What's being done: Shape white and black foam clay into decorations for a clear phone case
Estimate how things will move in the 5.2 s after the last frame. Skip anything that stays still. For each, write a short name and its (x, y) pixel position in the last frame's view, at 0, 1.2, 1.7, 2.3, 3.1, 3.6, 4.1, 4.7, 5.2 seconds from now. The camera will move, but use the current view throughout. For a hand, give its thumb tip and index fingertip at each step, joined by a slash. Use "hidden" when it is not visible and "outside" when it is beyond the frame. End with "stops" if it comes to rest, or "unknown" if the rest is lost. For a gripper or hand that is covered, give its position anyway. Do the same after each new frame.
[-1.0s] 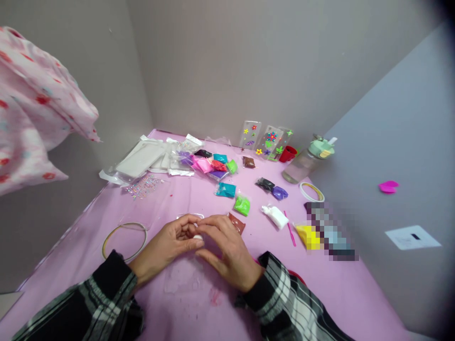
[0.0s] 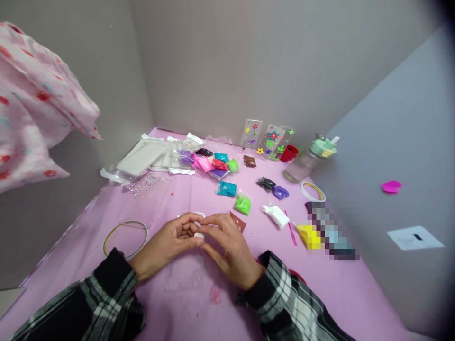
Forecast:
left hand: (207, 239)/(207, 224) (206, 236)/(205, 222) (206, 239)/(207, 224) (206, 239)/(205, 223) (204, 231)/(205, 223) (205, 236)/(205, 223) (206, 240)/(207, 224) (203, 241)/(206, 239) (193, 220)/(199, 220)
right hand: (200, 243)/(194, 229) (198, 245)/(196, 230) (201, 245)/(191, 233) (199, 245)/(194, 231) (200, 243)/(196, 233) (199, 244)/(195, 230) (197, 248)/(194, 236) (266, 185)/(270, 178) (261, 194)/(262, 177)

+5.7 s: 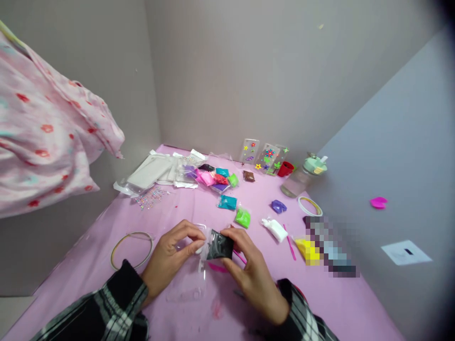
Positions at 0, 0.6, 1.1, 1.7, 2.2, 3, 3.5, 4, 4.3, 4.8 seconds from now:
black clay packet: (220, 245) (220, 244) (221, 248) (220, 257) (223, 252) (218, 258) (221, 253) (219, 255) (223, 252) (224, 253)
left hand: (203, 241)/(205, 244) (205, 237)/(200, 248) (208, 240)/(202, 248) (210, 257)/(205, 255) (208, 248)/(203, 249) (209, 248)/(202, 251) (206, 254)/(213, 249) (200, 253)/(203, 257) (206, 254)/(212, 248) (204, 251)/(209, 250)
right hand: (221, 255)/(219, 235) (227, 254)/(221, 234) (226, 255)/(221, 237) (218, 262)/(213, 242) (222, 259)/(217, 239) (216, 264)/(213, 247) (219, 261)/(217, 244) (217, 263)/(214, 249) (220, 259)/(219, 244) (217, 260)/(217, 246)

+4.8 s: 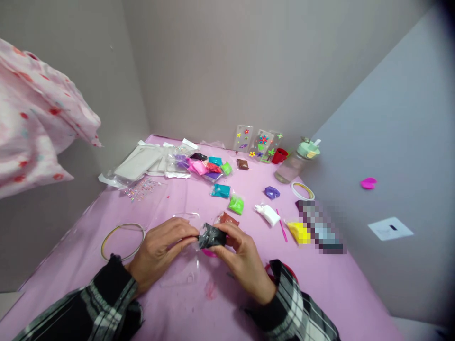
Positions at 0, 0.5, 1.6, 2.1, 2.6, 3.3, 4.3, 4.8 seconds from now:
black clay packet: (212, 237) (212, 237) (217, 249) (219, 248) (221, 249) (222, 250) (230, 253) (232, 251)
small black clay piece: hidden hidden hidden hidden hidden (204, 249) (203, 240) (207, 245)
left hand: (194, 238)/(199, 237) (195, 238)/(201, 239) (201, 245)/(206, 249) (200, 245)/(205, 247) (200, 248)/(206, 250) (197, 249)/(204, 251) (202, 237)/(203, 243) (207, 246)/(207, 260)
right hand: (209, 245)/(208, 232) (212, 246)/(209, 232) (209, 252)/(210, 244) (207, 251)/(208, 246) (210, 251)/(211, 246) (223, 228)/(213, 238) (224, 232)/(221, 237) (208, 253)/(203, 248)

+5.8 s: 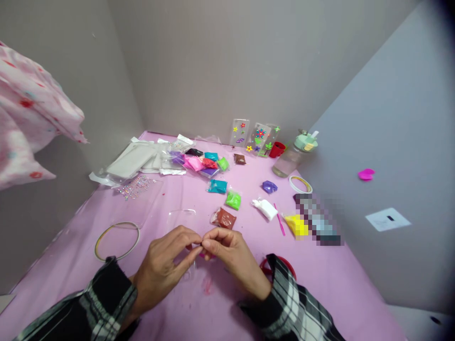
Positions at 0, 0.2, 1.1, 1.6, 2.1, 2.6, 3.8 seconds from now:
small black clay piece: (201, 243) (201, 242) (200, 246) (188, 225) hidden hidden hidden
left hand: (199, 246)/(204, 246) (196, 246)/(205, 242) (193, 250)/(203, 247) (185, 224)/(187, 229) (188, 226)/(193, 225) (192, 227)/(189, 231) (190, 229)/(181, 231)
right hand: (201, 241)/(201, 247) (202, 241)/(201, 246) (201, 245)/(201, 248) (205, 241)/(201, 242) (210, 234)/(212, 239) (210, 235)/(207, 230) (210, 237)/(213, 235)

